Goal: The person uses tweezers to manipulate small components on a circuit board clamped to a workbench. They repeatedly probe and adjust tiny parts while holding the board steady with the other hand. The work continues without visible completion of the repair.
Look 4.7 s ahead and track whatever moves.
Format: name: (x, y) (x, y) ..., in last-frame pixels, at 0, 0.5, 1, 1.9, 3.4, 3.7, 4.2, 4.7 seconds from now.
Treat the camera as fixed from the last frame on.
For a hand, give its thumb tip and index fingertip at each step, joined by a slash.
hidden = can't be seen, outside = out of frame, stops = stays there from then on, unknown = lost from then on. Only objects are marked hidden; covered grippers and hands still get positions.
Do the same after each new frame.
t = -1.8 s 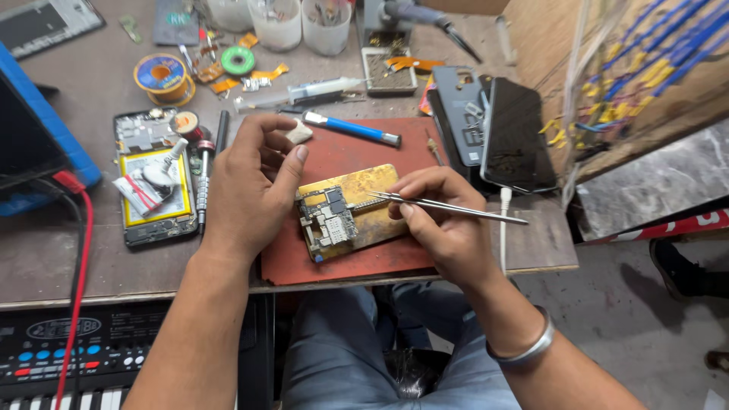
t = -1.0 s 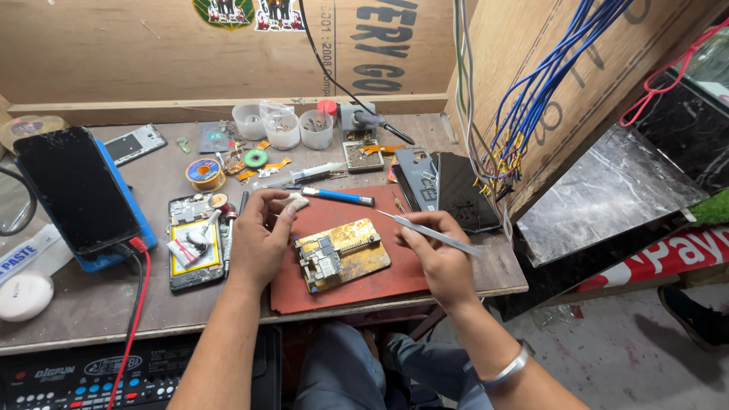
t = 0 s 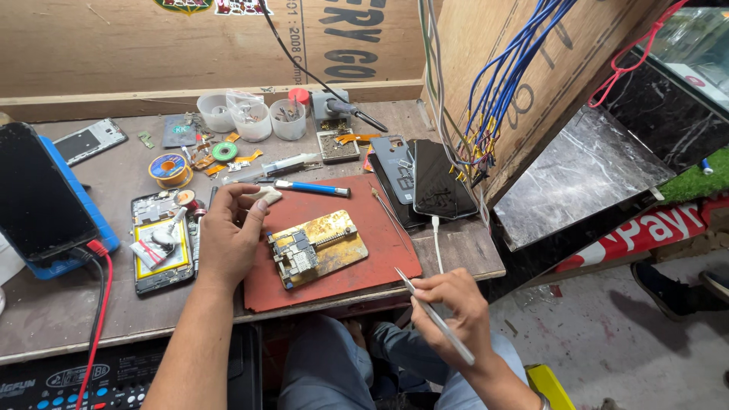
silver metal tweezers: (435, 317) (419, 302) (435, 317) (412, 279) (315, 324) stops
thin metal-handled brush: (391, 216) (391, 216) (391, 216) (391, 216) (393, 217) (403, 227) (401, 275) (387, 290)
left hand: (263, 204)/(257, 192) (262, 203)/(256, 192) (265, 204)/(259, 192) (331, 266)/(332, 241) (334, 305)/(326, 306) stops
right hand: (417, 301)/(420, 295) (395, 284)/(401, 285) (410, 297)/(418, 296) (389, 277)/(390, 270) (401, 235)/(412, 223) (411, 245)/(411, 219) (407, 292)/(401, 260) (392, 303)/(383, 286)

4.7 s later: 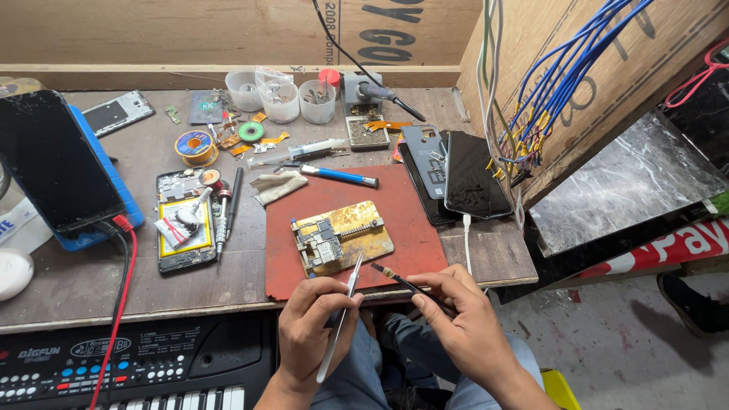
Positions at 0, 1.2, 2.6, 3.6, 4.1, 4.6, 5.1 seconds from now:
thin metal-handled brush: (412, 287) (406, 283) (413, 270) (411, 273) (412, 273) (421, 262) (411, 278)
right hand: (418, 301)/(409, 282) (413, 291)/(399, 273) (427, 283)/(415, 266) (421, 278)/(408, 266) (418, 279)/(407, 267) (424, 273)/(414, 256) (418, 286)/(408, 267)

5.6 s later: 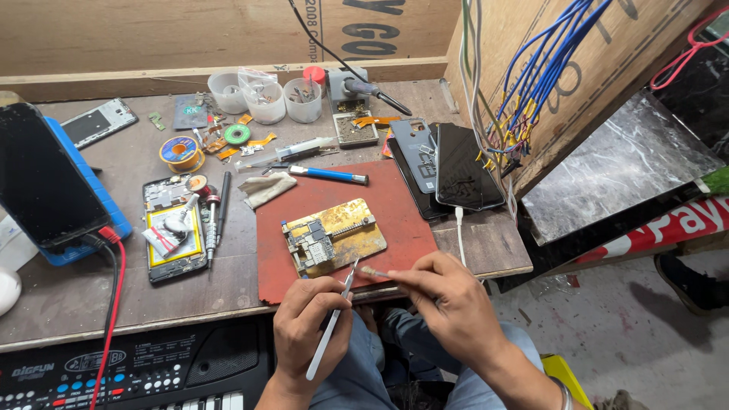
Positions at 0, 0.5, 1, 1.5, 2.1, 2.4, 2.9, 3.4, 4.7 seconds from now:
left hand: (349, 303)/(344, 304) (349, 305)/(343, 306) (346, 308)/(342, 309) (346, 312)/(343, 310) (345, 312)/(343, 312) (344, 313)/(345, 312) (344, 322)/(345, 326) (352, 304)/(347, 313) (349, 294)/(335, 307)

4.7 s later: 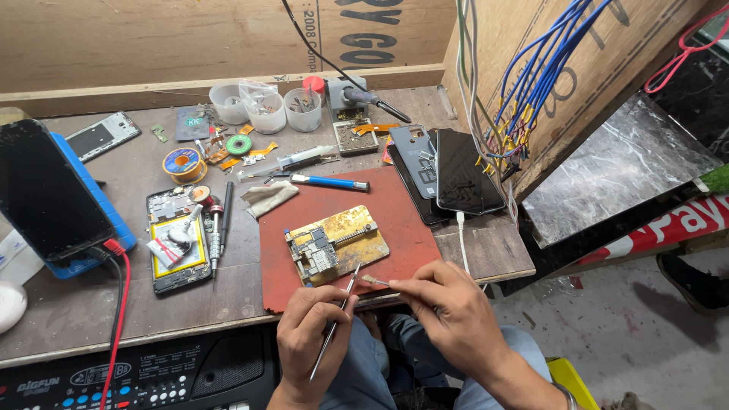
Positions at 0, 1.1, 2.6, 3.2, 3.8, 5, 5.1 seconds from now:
thin metal-handled brush: (402, 288) (404, 275) (402, 283) (401, 280) (402, 283) (403, 277) (406, 272)
left hand: (355, 301)/(342, 314) (355, 302)/(341, 316) (357, 291)/(339, 301) stops
right hand: (408, 300)/(396, 283) (411, 285)/(400, 270) (407, 294)/(396, 275) (404, 292)/(394, 274) (408, 291)/(395, 273) (407, 289)/(395, 272) (411, 282)/(399, 266)

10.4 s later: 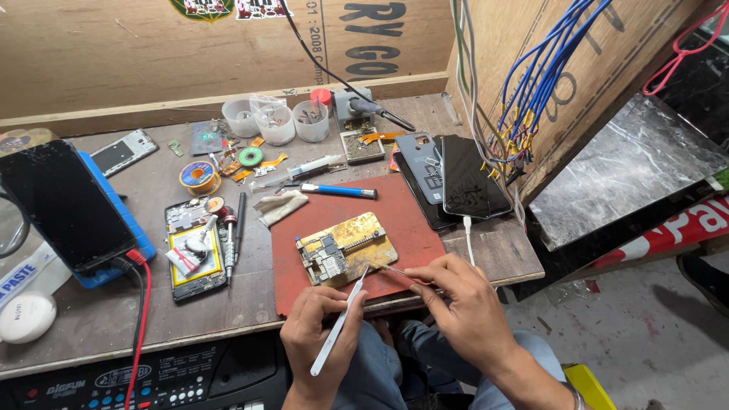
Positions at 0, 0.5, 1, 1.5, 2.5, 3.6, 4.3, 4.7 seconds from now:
silver metal tweezers: (341, 320) (342, 322) (339, 321) (339, 321) (339, 322) (290, 334) (366, 307) (418, 252)
thin metal-handled brush: (416, 279) (412, 283) (411, 286) (413, 287) (407, 291) (408, 228) (405, 221) (405, 221)
left hand: (360, 296)/(343, 308) (361, 297)/(343, 308) (361, 296)/(345, 307) (359, 296)/(344, 306) (359, 295)/(345, 306) (318, 310)/(304, 314) (366, 308)/(367, 299) (353, 285)/(336, 265)
right hand: (418, 290)/(410, 274) (416, 291)/(408, 276) (413, 294)/(405, 279) (411, 294)/(407, 280) (411, 302)/(403, 285) (407, 239)/(402, 224) (368, 299)/(357, 271) (383, 252)/(382, 239)

